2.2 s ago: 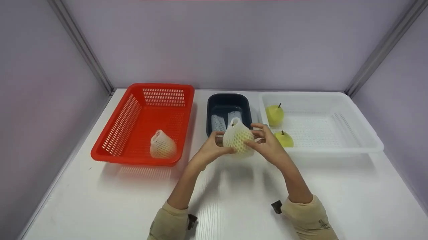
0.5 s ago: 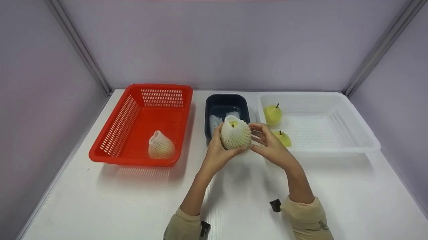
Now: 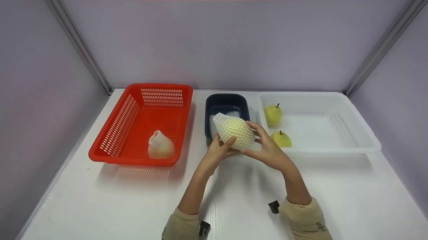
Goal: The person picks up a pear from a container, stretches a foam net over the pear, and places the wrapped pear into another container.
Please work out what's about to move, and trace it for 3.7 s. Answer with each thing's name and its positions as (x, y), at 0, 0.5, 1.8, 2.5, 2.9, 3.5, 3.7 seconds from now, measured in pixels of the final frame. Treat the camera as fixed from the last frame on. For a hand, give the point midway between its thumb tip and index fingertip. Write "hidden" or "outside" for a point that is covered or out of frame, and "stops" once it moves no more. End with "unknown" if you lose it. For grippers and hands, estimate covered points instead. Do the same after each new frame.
yellow pear wrapped in white foam net: (235, 131) (244, 125) (238, 135) stops
right hand: (244, 136) (252, 127) (250, 131) (251, 128) (252, 129) (252, 131) (250, 132)

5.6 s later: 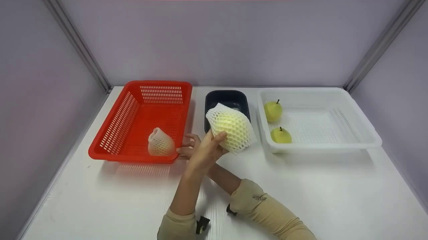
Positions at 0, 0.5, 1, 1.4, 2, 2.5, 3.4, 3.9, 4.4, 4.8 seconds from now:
yellow pear wrapped in white foam net: (231, 128) (222, 126) (198, 117) (166, 108) (130, 110) (124, 121) (134, 137) stops
left hand: (226, 126) (215, 121) (194, 114) (164, 105) (127, 106) (122, 118) (135, 132) (125, 121) (126, 125) (125, 120)

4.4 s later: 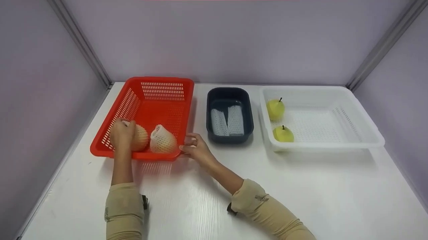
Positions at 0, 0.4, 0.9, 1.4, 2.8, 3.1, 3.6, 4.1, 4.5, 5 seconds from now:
left hand: (127, 122) (127, 116) (117, 110) (154, 110) (276, 136) stops
right hand: (183, 141) (199, 137) (243, 130) (285, 119) (291, 120) (292, 119) (293, 118) (285, 124) (281, 129) (276, 133)

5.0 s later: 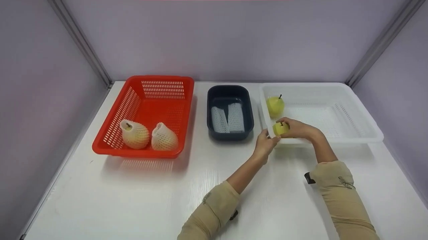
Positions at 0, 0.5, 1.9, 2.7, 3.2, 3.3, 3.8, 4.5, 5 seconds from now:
yellow pear: (282, 129) (282, 128) (289, 120) (267, 131) (255, 139) (253, 140) (244, 147) (236, 157) (234, 158)
left hand: (276, 132) (276, 132) (274, 130) (264, 131) (252, 138) (250, 140) (243, 148) (232, 159) (230, 160)
right hand: (276, 130) (276, 130) (286, 115) (263, 127) (254, 136) (252, 138) (245, 145) (237, 155) (235, 157)

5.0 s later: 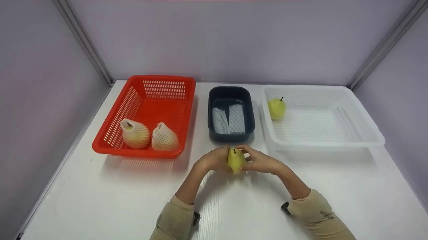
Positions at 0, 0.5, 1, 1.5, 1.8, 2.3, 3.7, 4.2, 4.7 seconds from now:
left hand: (231, 161) (231, 162) (230, 162) (229, 164) (230, 165) (229, 144) (211, 128) stops
right hand: (236, 159) (236, 159) (236, 159) (235, 160) (235, 160) (238, 153) (238, 126) (236, 122) (237, 120)

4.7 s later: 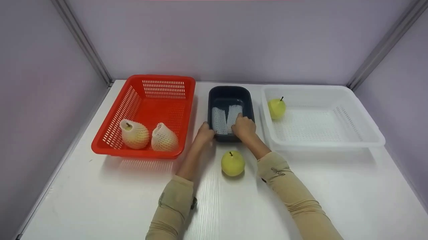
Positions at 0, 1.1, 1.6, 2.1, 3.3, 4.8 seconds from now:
white foam net sleeve: (235, 117) (233, 114) (233, 107) (240, 102) (250, 113) (250, 121)
right hand: (237, 120) (239, 119) (238, 116) (243, 113) (250, 123) (246, 129)

